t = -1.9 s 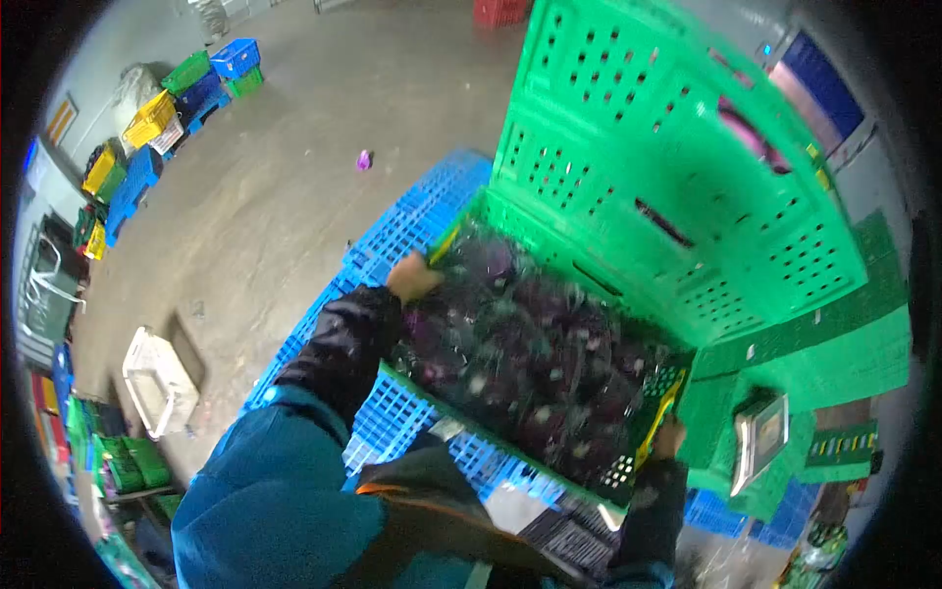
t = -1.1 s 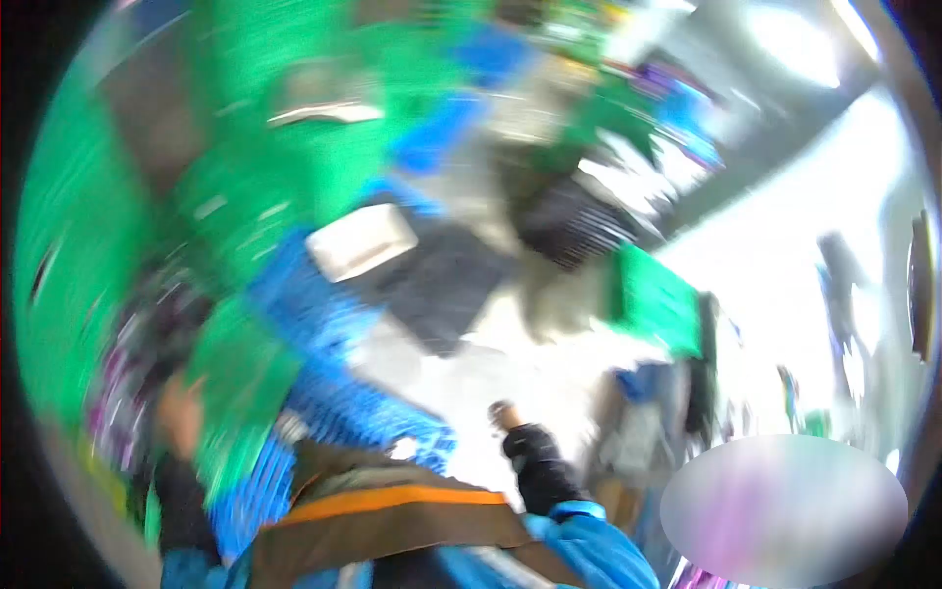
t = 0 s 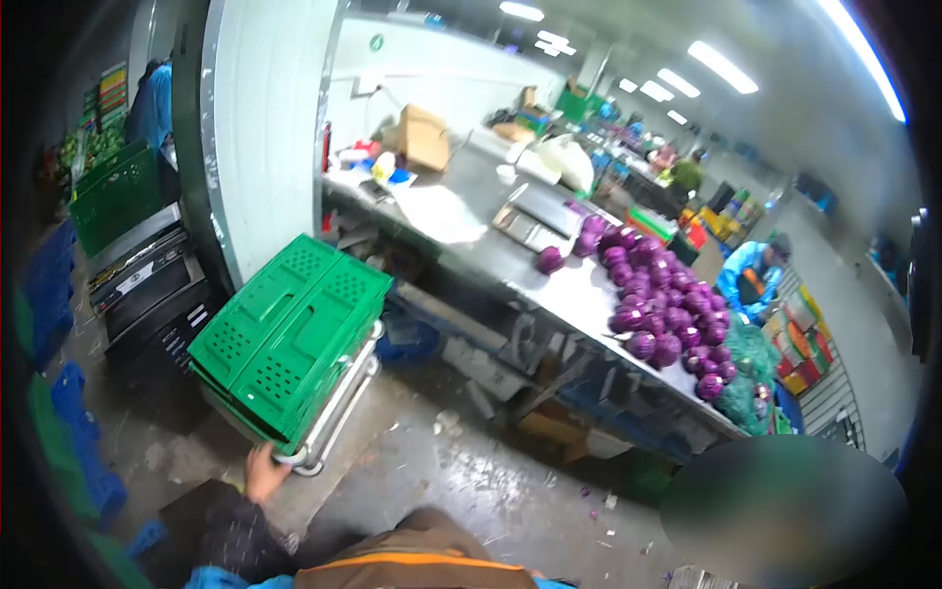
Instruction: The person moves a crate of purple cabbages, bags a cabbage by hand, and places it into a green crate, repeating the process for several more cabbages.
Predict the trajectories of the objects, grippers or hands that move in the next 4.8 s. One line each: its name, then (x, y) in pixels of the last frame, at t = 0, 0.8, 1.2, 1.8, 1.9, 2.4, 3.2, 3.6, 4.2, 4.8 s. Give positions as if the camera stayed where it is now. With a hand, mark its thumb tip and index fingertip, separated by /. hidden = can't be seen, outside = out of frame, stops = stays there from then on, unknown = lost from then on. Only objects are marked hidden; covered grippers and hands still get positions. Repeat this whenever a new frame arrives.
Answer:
green folding crate: (290, 331) (299, 316) (293, 296) (289, 319) (293, 333) (287, 302) (334, 233) stops
purple cabbage: (584, 244) (584, 244) (584, 244) (584, 244) (584, 244) (584, 244) (584, 244) (584, 244) (605, 259) (520, 275)
clear plastic bag: hidden hidden hidden hidden hidden hidden (455, 210) (453, 215) (469, 208) (509, 246)
left hand: (289, 471)/(271, 449) (311, 318)/(288, 302) (255, 257)/(244, 254) (276, 310)/(268, 295) (307, 344)/(299, 330) (270, 367)/(265, 360) (448, 234)/(448, 231) (448, 237)/(445, 229) (463, 225)/(466, 221) (500, 256)/(506, 247)
right hand: (517, 557)/(511, 556) (451, 342)/(449, 337) (306, 314)/(297, 302) (339, 329)/(339, 331) (347, 338)/(346, 339) (346, 255)/(339, 253) (537, 272)/(534, 268) (600, 246)/(608, 244) (610, 251)/(601, 254) (538, 255)/(519, 255)

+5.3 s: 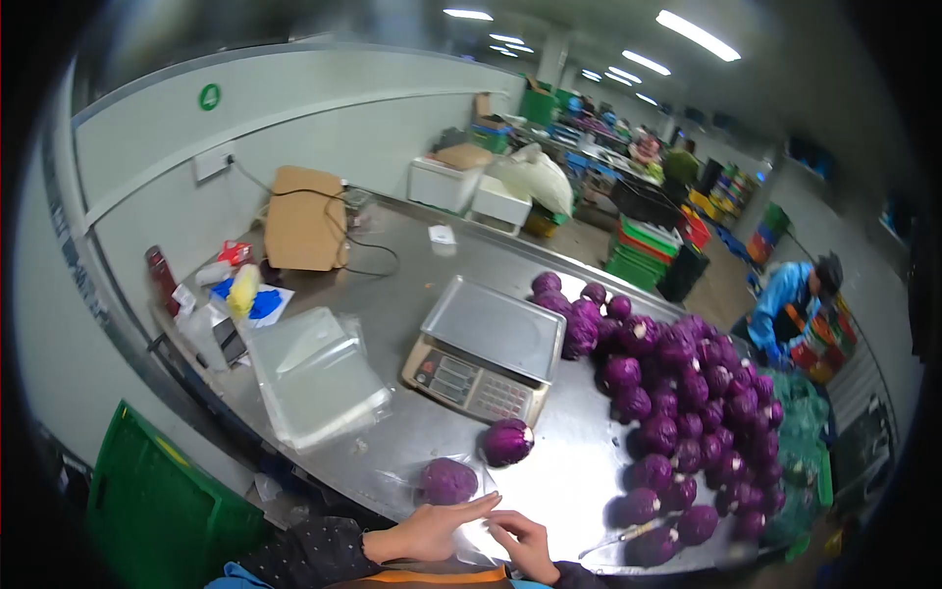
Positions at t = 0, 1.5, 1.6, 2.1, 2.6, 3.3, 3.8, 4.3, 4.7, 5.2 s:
purple cabbage: (449, 482) (449, 482) (449, 482) (445, 509) (429, 482) (109, 525) hidden hidden hidden hidden
clear plastic bag: (449, 501) (460, 547) (459, 548) (450, 516) (422, 479) (102, 524) hidden hidden hidden hidden
left hand: (448, 537)/(493, 496) (406, 553)/(421, 550) (405, 545)/(421, 543) (418, 498)/(418, 466) (404, 507)/(409, 459) unknown
right hand: (493, 525)/(492, 504) outside outside/(536, 565) (478, 497)/(482, 485) (436, 502)/(427, 486) (89, 480)/(90, 482) (113, 543)/(122, 550) (305, 545)/(311, 541) (529, 510)/(536, 492) (706, 511)/(720, 526)

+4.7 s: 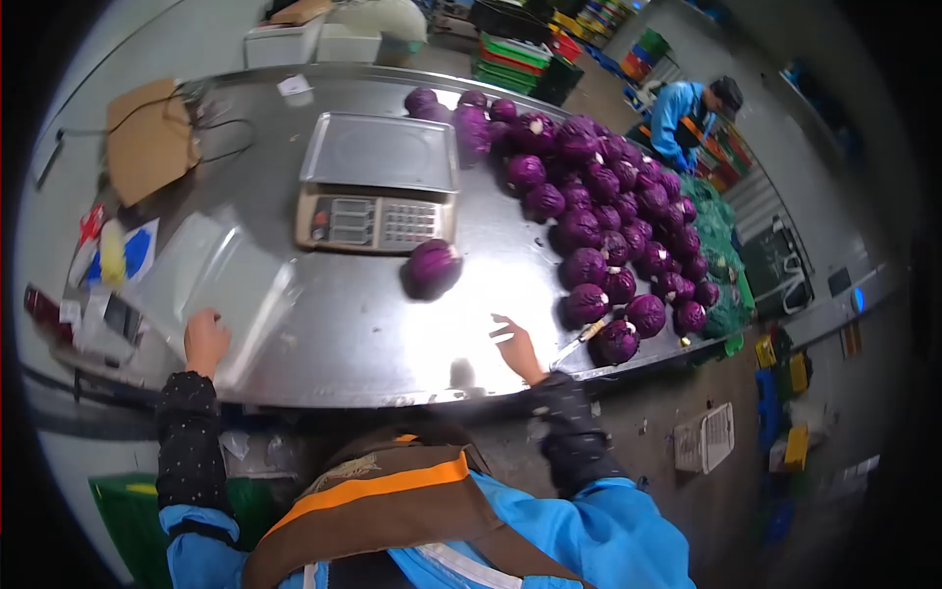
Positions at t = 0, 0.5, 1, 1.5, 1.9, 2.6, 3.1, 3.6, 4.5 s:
purple cabbage: (645, 314) (641, 325) (667, 313) (410, 382) (435, 373) (403, 368) stops
clear plastic bag: (228, 294) (226, 282) (251, 272) (308, 318) (353, 346) (423, 416) (410, 418) (417, 428) (434, 403)
left hand: (220, 330)/(215, 323) (210, 324)/(210, 310) (231, 315)/(231, 299) (340, 370)/(342, 327) (439, 410)/(454, 351) (391, 479)/(397, 482) (394, 512)/(389, 510) (405, 507)/(387, 500) (395, 433)/(407, 421)
right hand: (496, 344)/(495, 321) (654, 309)/(668, 323) (681, 321)/(656, 311) (444, 332)/(385, 350) (470, 350)/(436, 354) (521, 424)/(507, 402) (385, 508)/(388, 494) (412, 490)/(405, 485) (560, 437)/(551, 404)

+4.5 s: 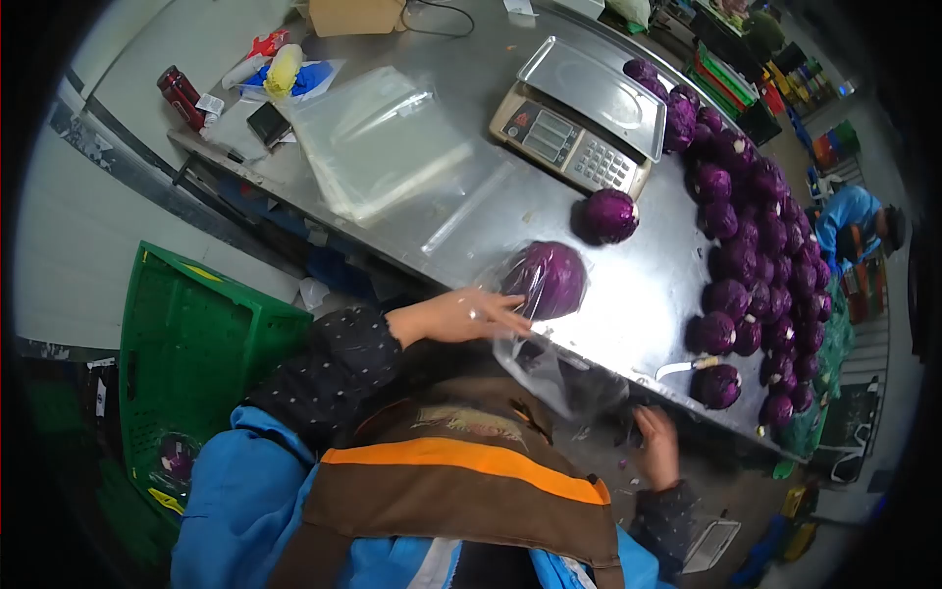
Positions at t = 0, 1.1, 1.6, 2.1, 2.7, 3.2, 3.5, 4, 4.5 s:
purple cabbage: (545, 280) (314, 255) (186, 483) hidden hidden hidden hidden hidden hidden
purple cabbage: (712, 184) (712, 184) (712, 184) (712, 184) (703, 175) (672, 189) (663, 244) (544, 294) (534, 269)
clear plastic bag: (552, 339) (319, 251) (185, 481) hidden hidden hidden hidden hidden hidden
clear plastic bag: hidden hidden hidden hidden (405, 137) (393, 139) (476, 151) (514, 196) (569, 281)
left hand: (509, 338)/(527, 335) (302, 293)/(244, 233) (169, 491)/(174, 474) (132, 312)/(129, 303) (425, 206)/(430, 198) (394, 214)/(393, 206) (449, 193)/(457, 157) (515, 295)/(555, 228) (555, 311)/(627, 244)
right hand: (631, 444)/(645, 406) (367, 283)/(356, 218) (186, 358)/(176, 314) (339, 307)/(333, 275) (713, 165)/(735, 176) (672, 184)/(688, 173) (687, 235)/(670, 230) (580, 274)/(548, 263) (608, 301)/(671, 259)

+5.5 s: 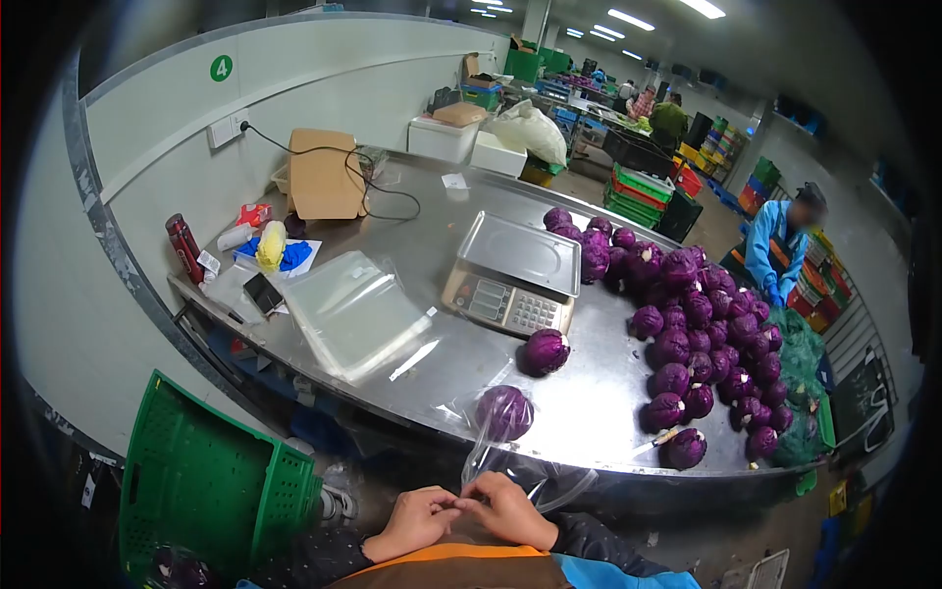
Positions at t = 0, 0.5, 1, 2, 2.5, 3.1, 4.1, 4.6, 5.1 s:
purple cabbage: (503, 412) (503, 412) (503, 412) (479, 402) (191, 573) (158, 552) hidden hidden hidden
purple cabbage: (643, 262) (643, 262) (643, 262) hidden hidden hidden (638, 247) (621, 279) (600, 297)
clear plastic bag: (508, 449) (502, 445) (514, 437) (476, 398) (184, 569) (153, 547) hidden hidden hidden
left hand: (460, 511)/(458, 507) (463, 488)/(474, 458) (483, 442)/(494, 437) (470, 415)/(459, 379) (184, 579)/(187, 569) (198, 541)/(187, 534) (456, 383)/(461, 376) (442, 385)/(446, 374) (433, 388)/(441, 371)
right hand: (459, 510)/(467, 497) (475, 507)/(476, 503) (593, 497)/(603, 457) (511, 430)/(498, 403) (212, 538)/(176, 504) (261, 502)/(245, 485) (632, 253)/(642, 220) (624, 288)/(628, 269) (602, 280)/(617, 276)

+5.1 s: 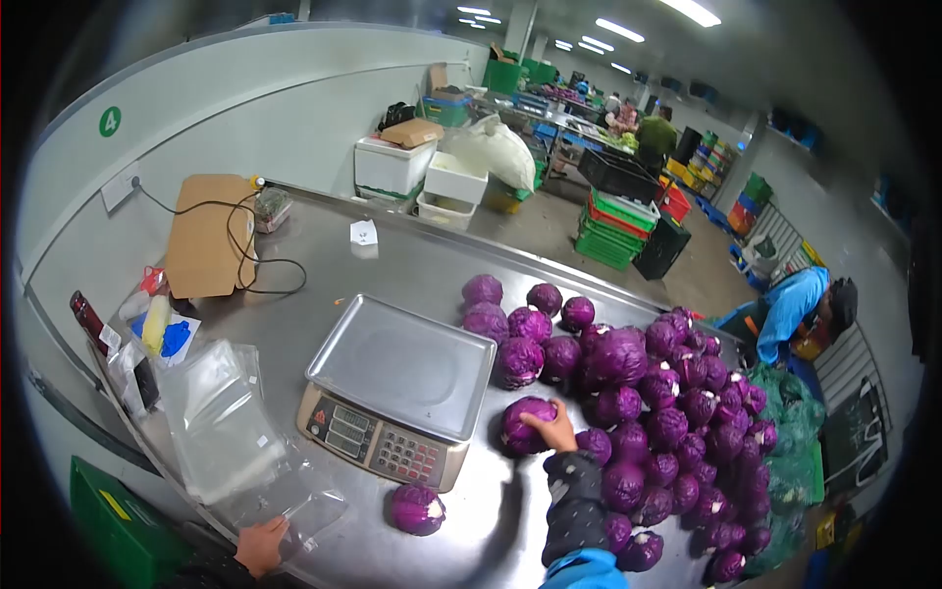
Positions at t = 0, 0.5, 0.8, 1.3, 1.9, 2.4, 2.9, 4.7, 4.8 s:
purple cabbage: (528, 424) (549, 479) (414, 571) (358, 567) (331, 579) (331, 579) (331, 579) hidden hidden
clear plastic bag: (291, 504) (301, 511) (319, 523) (308, 561) outside outside outside hidden hidden
left hand: (279, 544)/(287, 527) (273, 542)/(278, 522) (316, 565)/(323, 541) outside/(378, 580) outside outside outside unknown
right hand: (525, 417)/(556, 399) (559, 487)/(541, 474) (426, 552)/(403, 533) outside/(387, 577) outside outside outside unknown

